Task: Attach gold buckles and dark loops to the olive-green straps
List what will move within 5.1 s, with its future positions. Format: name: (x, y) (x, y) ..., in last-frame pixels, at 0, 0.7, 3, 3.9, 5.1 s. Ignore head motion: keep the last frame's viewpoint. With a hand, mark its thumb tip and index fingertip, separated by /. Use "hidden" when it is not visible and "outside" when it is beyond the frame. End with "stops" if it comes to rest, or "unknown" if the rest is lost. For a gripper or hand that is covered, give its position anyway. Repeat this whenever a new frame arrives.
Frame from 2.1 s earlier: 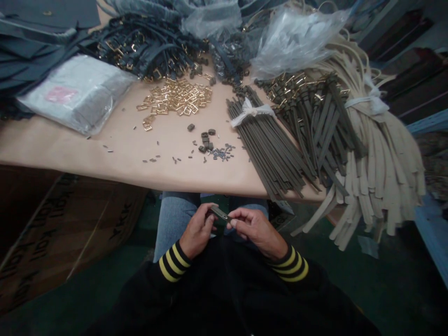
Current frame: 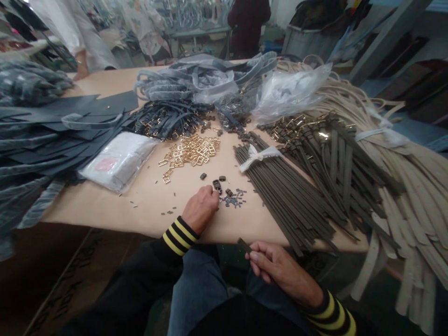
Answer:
olive-green strap: (246, 248) (251, 267) (253, 229) (253, 228) (270, 277)
dark loop: (216, 192) (240, 260) hidden hidden hidden
gold buckle: hidden hidden hidden (200, 190) (258, 279)
left hand: (211, 199)/(214, 201) (246, 258)/(244, 258) (167, 174)/(172, 173) (203, 195)/(202, 199) (258, 278)/(254, 278)
right hand: (248, 252)/(251, 264) (258, 272)/(260, 284) (255, 232)/(257, 248) (257, 233)/(258, 245) (267, 280)/(259, 284)

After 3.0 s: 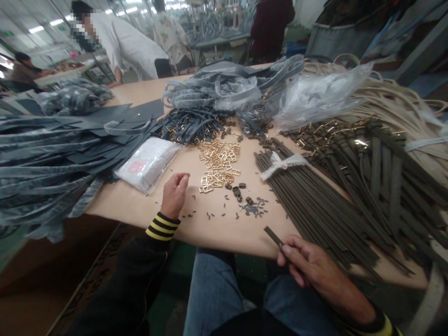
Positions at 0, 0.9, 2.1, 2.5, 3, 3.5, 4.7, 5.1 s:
olive-green strap: (277, 242) (277, 241) (296, 298) (298, 285) (298, 286) (293, 276) (281, 301) (278, 297)
gold buckle: hidden (222, 196) (283, 298) (281, 297) (281, 295) (279, 291) (292, 311) (290, 311)
left hand: (191, 178)/(194, 176) (225, 201)/(223, 204) (283, 297)/(278, 296) (285, 298)/(283, 289) (282, 297)/(278, 288) (278, 293)/(273, 284) (293, 311)/(281, 303) (287, 306)/(281, 303)
right hand: (280, 246)/(281, 263) (282, 247)/(283, 260) (294, 301)/(284, 303) (288, 296)/(289, 301) (288, 295)/(296, 311) (299, 281)/(295, 284) (295, 313)/(286, 302) (292, 311)/(289, 311)

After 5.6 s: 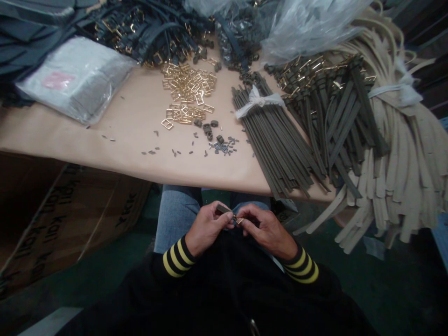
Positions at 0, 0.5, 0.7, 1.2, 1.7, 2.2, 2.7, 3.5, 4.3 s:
olive-green strap: (228, 213) (232, 216) (240, 221) (238, 218) (232, 225) (230, 224) (233, 219) (240, 227) (239, 225)
gold buckle: (237, 220) (239, 219) (241, 220) (239, 217) (232, 225) (230, 224) (232, 218) (229, 225) (227, 225)
left hand: (237, 214)/(231, 217) (234, 219)/(235, 220) (236, 223)/(239, 226) (232, 222)/(245, 217) (233, 225)/(228, 228) (232, 222)/(224, 219) (227, 219)/(227, 226) (232, 229)/(226, 218) (228, 222)/(221, 217)
right hand: (240, 221)/(238, 222) (236, 218)/(240, 216) (236, 219)/(241, 225) (236, 216)/(239, 221) (230, 224)/(234, 226) (233, 223)/(228, 225) (234, 223)/(224, 220) (232, 229)/(232, 224) (236, 229)/(238, 232)

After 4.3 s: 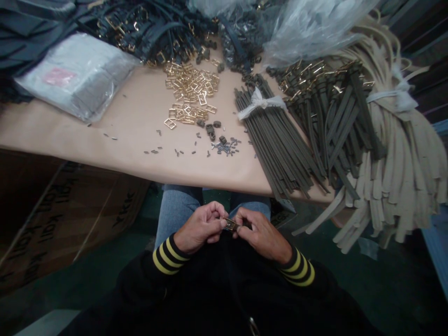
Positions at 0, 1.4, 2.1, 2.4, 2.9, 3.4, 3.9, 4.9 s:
olive-green strap: (242, 225) (231, 193) (230, 203) (236, 210) (234, 216) (233, 219) (230, 218) (236, 219)
gold buckle: (230, 224) hidden hidden hidden hidden (228, 219) (221, 217) (212, 215)
dark loop: (223, 140) (223, 140) (239, 202) (244, 211) (236, 216) hidden hidden (227, 217)
left hand: (231, 221)/(223, 217) (217, 194)/(215, 201) (226, 202)/(221, 207) (232, 212)/(226, 214) (232, 217)/(226, 219) (233, 220)/(229, 221) (234, 222)/(227, 220) (226, 216)/(219, 219)
right hand: (238, 228)/(240, 231) (222, 143)/(222, 142) (244, 199)/(235, 200) (248, 211)/(243, 211) (239, 221)/(236, 216) (232, 219)/(232, 219) (229, 219)/(230, 217) (231, 225)/(228, 220)

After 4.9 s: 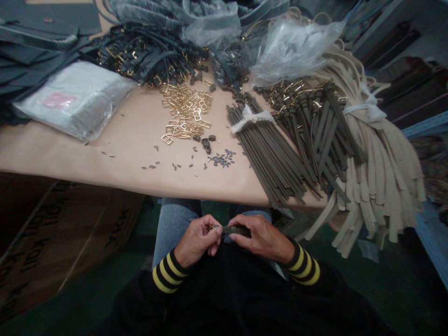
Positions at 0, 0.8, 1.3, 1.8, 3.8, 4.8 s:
olive-green strap: (237, 231) (236, 232) (235, 235) (228, 236) hidden hidden
right hand: (231, 238)/(228, 232) (230, 237)/(227, 232) (228, 242)/(228, 234) (228, 237)/(234, 242) unknown

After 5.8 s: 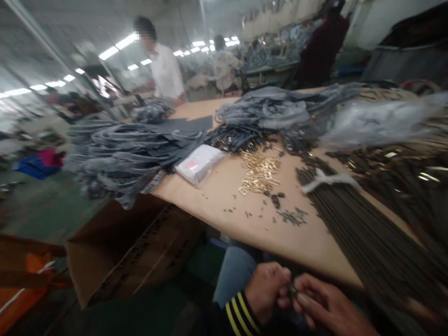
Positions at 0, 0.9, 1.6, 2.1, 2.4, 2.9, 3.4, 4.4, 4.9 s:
olive-green strap: (292, 290) (300, 284) (295, 273) (293, 283) (295, 287) (299, 286) (296, 284) (313, 243) (316, 258)
dark loop: hidden hidden hidden hidden hidden hidden hidden (278, 194) (303, 249)
left hand: (289, 273)/(286, 288) (298, 288)/(304, 290) (297, 297)/(297, 304) (288, 270)/(284, 280) (290, 270)/(290, 274) (287, 275)/(288, 270) (294, 276)/(287, 273) (279, 199)/(281, 202) (306, 251)/(296, 252)
right hand: (294, 299)/(299, 312) (300, 287)/(301, 289) (304, 288)/(304, 287) (301, 290)/(300, 295) (300, 289)/(299, 295) (311, 300)/(303, 291) (299, 288)/(303, 298) (316, 244)/(319, 259) (326, 268)/(328, 279)

